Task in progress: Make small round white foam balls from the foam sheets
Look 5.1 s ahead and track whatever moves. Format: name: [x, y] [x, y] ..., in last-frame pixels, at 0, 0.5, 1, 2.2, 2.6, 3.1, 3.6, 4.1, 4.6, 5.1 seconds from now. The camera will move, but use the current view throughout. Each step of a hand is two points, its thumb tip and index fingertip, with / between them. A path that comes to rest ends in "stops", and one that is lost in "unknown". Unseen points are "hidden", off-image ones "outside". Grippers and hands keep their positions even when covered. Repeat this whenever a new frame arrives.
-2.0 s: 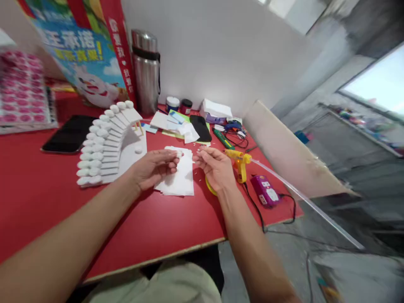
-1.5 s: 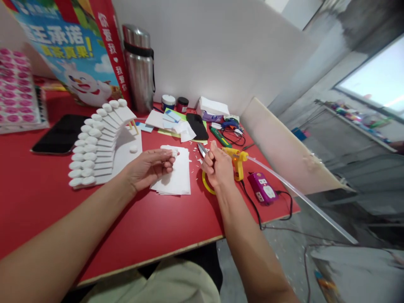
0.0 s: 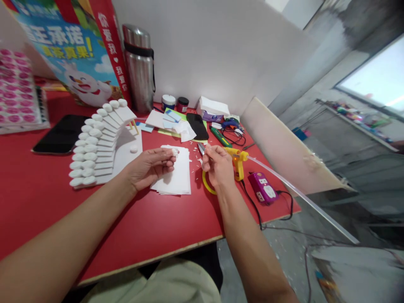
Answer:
yellow hot glue gun: [238, 159] [238, 159] [238, 159] [219, 163] [214, 165] [213, 165] [213, 167] [233, 156] [239, 157] [235, 159]
right hand: [206, 142]/[210, 155] [222, 136]/[198, 147] [210, 151]/[205, 143] [212, 170]/[207, 177] [205, 172]/[204, 184] [205, 172]/[205, 188] [204, 172]/[205, 189] [223, 159]/[222, 168] [230, 160]/[232, 167] [227, 176]/[220, 172]

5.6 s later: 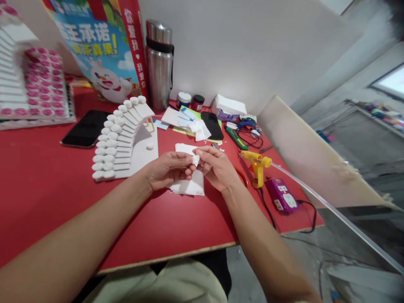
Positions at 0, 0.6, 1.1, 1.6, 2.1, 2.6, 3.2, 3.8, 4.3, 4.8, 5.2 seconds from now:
left hand: [196, 161]/[195, 162] [193, 162]/[192, 162] [193, 162]/[192, 162] [192, 163]/[192, 162] [192, 163]/[192, 162] [195, 162]/[193, 163] [200, 158]/[198, 155] [199, 157]/[198, 160] [200, 160]/[196, 162] [199, 158]/[198, 157] [197, 157]/[198, 158]
right hand: [197, 151]/[197, 151] [197, 153]/[197, 152] [199, 154]/[198, 153] [198, 156]/[198, 153] [199, 156]/[198, 156] [200, 156]/[202, 159] [212, 152]/[206, 152] [207, 157]/[193, 154] [206, 161]/[191, 157] [214, 152]/[206, 143] [207, 156]/[198, 148]

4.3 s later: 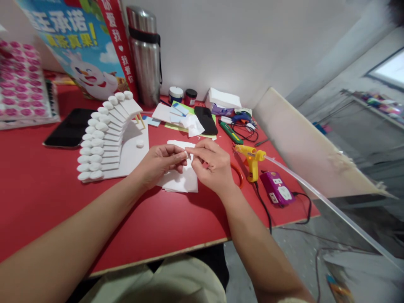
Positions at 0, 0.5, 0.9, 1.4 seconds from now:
left hand: [190, 155]/[187, 158] [188, 153]/[188, 153] [186, 153]/[188, 154] [194, 168]/[192, 168]
right hand: [197, 156]/[181, 153] [205, 147]/[195, 138] [197, 151]/[187, 143] [199, 147]/[196, 140]

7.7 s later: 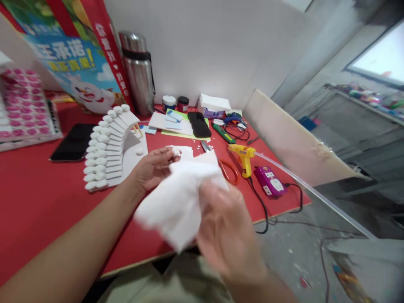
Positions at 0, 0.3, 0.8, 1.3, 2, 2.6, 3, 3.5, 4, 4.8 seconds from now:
small white foam ball: [176, 152] [172, 146] [171, 143] [172, 145] [172, 146] [171, 147] [171, 148] [173, 147] [171, 146] [174, 149]
crumpled white tissue: hidden [195, 124] [183, 120] stops
left hand: [176, 152]/[176, 153] [172, 147]/[173, 148] [171, 144]/[172, 145] [172, 145]/[173, 146] [171, 146]/[174, 146] [170, 145]/[172, 145] [169, 147]/[170, 146] [172, 145]/[172, 146] [172, 146]/[173, 145] [174, 148]/[174, 149]

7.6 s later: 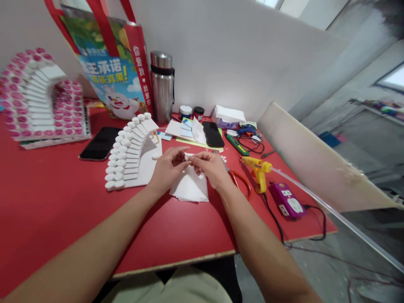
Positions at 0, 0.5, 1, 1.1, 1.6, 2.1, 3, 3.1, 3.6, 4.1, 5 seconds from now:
small white foam ball: [187, 157] [187, 155] [192, 160] [192, 159] [194, 160] [193, 158] [195, 167] [196, 167] [198, 170] [202, 166] hidden
scissors with yellow and red handles: [235, 178] [235, 178] [228, 173] [228, 173] [228, 173] [235, 177] [215, 187] [215, 187] [216, 192] [235, 187] [218, 167]
left hand: [191, 162]/[191, 151] [191, 160]/[190, 154] [193, 165]/[192, 155] [191, 163]/[191, 155] [190, 162]/[192, 155] [188, 161]/[191, 156] [198, 167]/[199, 163] [198, 167]/[199, 164] [199, 169]/[199, 167] [199, 171]/[201, 161] [202, 175]/[205, 167]
right hand: [188, 157]/[191, 162] [203, 150]/[208, 160] [233, 188]/[234, 180] [233, 188]/[234, 178] [232, 188]/[232, 177] [231, 186]/[230, 172] [205, 192]/[211, 178] [207, 191]/[212, 178] [209, 195]/[212, 182] [221, 189]/[230, 181] [216, 171]/[222, 162]

